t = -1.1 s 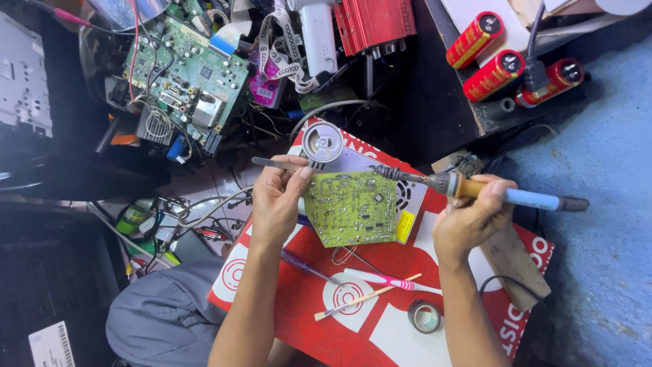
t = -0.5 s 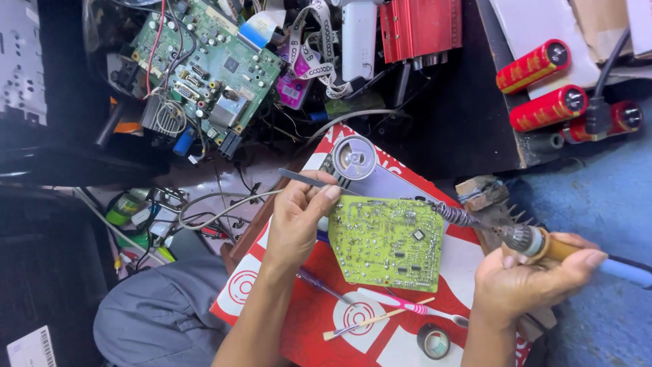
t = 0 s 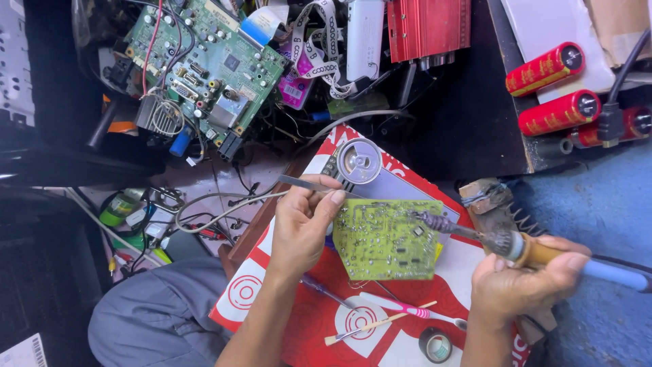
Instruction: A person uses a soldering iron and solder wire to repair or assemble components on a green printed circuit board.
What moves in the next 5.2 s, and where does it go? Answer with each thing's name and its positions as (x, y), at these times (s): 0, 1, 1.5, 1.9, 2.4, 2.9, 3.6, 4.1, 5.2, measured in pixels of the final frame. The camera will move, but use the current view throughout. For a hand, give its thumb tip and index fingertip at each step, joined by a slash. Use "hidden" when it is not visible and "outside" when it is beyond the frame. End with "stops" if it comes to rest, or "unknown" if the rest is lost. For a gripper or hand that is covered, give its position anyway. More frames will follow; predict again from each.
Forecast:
soldering iron with blue handle: (538, 252) (496, 227) (493, 228) (481, 247) (481, 235) stops
right hand: (581, 263)/(544, 251) (533, 225)/(503, 222) (524, 224)/(499, 224) (502, 244)/(494, 246) (511, 232)/(489, 237) (509, 231)/(489, 236) (506, 229)/(487, 234) stops

